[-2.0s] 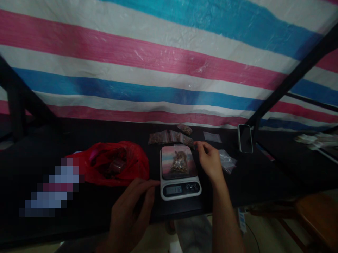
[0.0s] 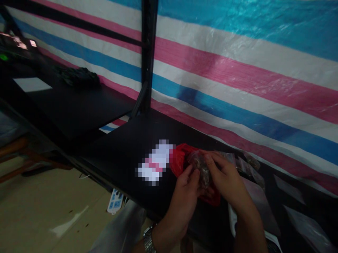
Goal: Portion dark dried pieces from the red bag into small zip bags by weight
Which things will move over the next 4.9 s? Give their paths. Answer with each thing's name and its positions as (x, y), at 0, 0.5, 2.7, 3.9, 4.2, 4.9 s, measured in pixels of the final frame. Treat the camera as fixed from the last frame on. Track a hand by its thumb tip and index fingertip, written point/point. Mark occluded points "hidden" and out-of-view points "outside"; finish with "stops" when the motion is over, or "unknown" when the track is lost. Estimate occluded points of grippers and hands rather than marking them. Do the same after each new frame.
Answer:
small zip bag of dried pieces: (200, 169) (206, 172) (248, 195) (247, 198) (260, 203) (189, 205)
right hand: (204, 155)/(196, 154) (214, 158)/(206, 156) (286, 189)/(268, 185) (264, 186)/(255, 185) (278, 190)/(269, 193) (199, 169)/(196, 162)

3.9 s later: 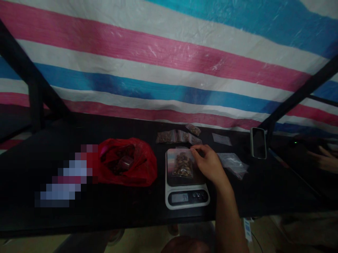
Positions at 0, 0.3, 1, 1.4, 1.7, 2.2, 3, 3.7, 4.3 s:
small zip bag of dried pieces: (183, 164) (180, 166) (112, 206) (104, 198) (96, 192) (99, 183) (134, 175) (119, 173) (146, 181)
small clear plastic scoop cup: (125, 163) (125, 163) (122, 165) (124, 161) (128, 161) (133, 161) (135, 166) (139, 149) (125, 163)
right hand: (192, 149)/(189, 150) (188, 148)/(187, 154) (124, 162)/(123, 155) (128, 163)/(117, 153) (127, 167)/(107, 165) (136, 164)/(121, 158) (142, 168)/(115, 164) (139, 154)/(127, 140) (146, 172)/(145, 166)

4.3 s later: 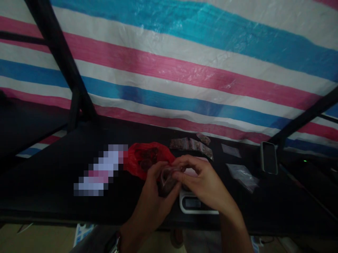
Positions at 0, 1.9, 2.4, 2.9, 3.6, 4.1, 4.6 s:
small zip bag of dried pieces: (168, 181) (203, 176) (205, 173) (192, 156) (183, 161) stops
right hand: (172, 173)/(171, 168) (206, 157)/(203, 154) (205, 154)/(204, 150) (200, 146)/(202, 142) (188, 148)/(192, 143) (183, 153)/(187, 146) (183, 152)/(188, 144)

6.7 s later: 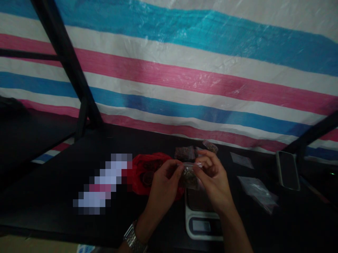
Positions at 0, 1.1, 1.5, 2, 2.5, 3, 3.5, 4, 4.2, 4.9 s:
small zip bag of dried pieces: (190, 176) (188, 177) (190, 176) (185, 179) (187, 161) hidden hidden hidden hidden hidden
small clear zip bag: hidden hidden hidden hidden hidden hidden (244, 181) (209, 177) (198, 186) (147, 205)
left hand: (184, 165)/(183, 166) (183, 164)/(183, 166) (186, 166)/(185, 167) (181, 170)/(183, 174) (157, 161)/(166, 154) (119, 168)/(136, 170) (129, 174)/(143, 180) (204, 193)/(196, 164) (198, 189)/(200, 172) (153, 194)/(153, 188)
right hand: (191, 164)/(198, 154) (190, 165)/(196, 154) (189, 166)/(196, 155) (186, 168)/(191, 159) (194, 150)/(200, 149) (198, 152)/(198, 151) (240, 179)/(241, 179) (215, 180)/(213, 168) (204, 189)/(196, 172) (156, 181)/(152, 166)

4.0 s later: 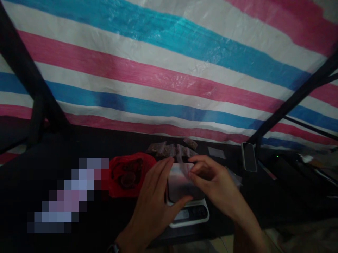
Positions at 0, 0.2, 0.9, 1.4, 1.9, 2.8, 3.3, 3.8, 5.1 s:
red plastic bag of dried pieces: (130, 175) (130, 175) (130, 175) (127, 175) (140, 171) (140, 175) (137, 176) stops
small clear plastic scoop cup: (128, 179) (128, 179) hidden hidden hidden hidden hidden (144, 184) (142, 180)
small clear zip bag: (184, 171) (175, 181) (122, 207) (134, 200) (127, 193) (124, 182) (128, 189) (113, 191) (113, 189)
left hand: (181, 186)/(173, 161) (176, 184)/(176, 167) (129, 195)/(129, 188) (133, 196)/(137, 185) (130, 189)/(131, 178) (133, 173)/(132, 174) (136, 177)/(138, 177) (111, 166)/(119, 172) (113, 164)/(119, 167)
right hand: (189, 173)/(188, 162) (180, 182)/(172, 168) (134, 182)/(130, 168) (148, 173)/(145, 165) (159, 172)/(150, 164) (164, 184)/(149, 171) (162, 185)/(152, 175) (152, 189)/(143, 177) (148, 178)/(144, 168)

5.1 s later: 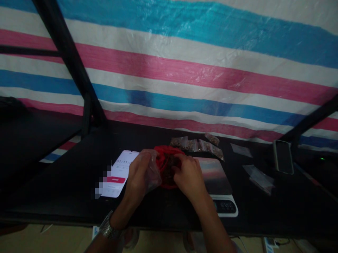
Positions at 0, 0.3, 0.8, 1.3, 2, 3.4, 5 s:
red plastic bag of dried pieces: (167, 167) (167, 167) (167, 167) (167, 167) (167, 167) (166, 171) (167, 175)
small clear plastic scoop cup: (171, 169) (175, 160) (174, 157) (171, 160) (171, 164) (173, 162) (175, 164)
small clear zip bag: (152, 172) (157, 165) (164, 164) (165, 164) (147, 165) (149, 170) (146, 171)
left hand: (152, 151)/(153, 155) (159, 155)/(158, 152) (171, 165)/(168, 156) (173, 165)/(170, 154) (156, 154)/(151, 153) (157, 156)/(156, 155) (156, 158)/(154, 157)
right hand: (175, 168)/(171, 159) (177, 166)/(172, 156) (179, 163)/(170, 150) (180, 163)/(163, 153) (179, 167)/(171, 159) (178, 166)/(171, 158) (174, 168)/(167, 160)

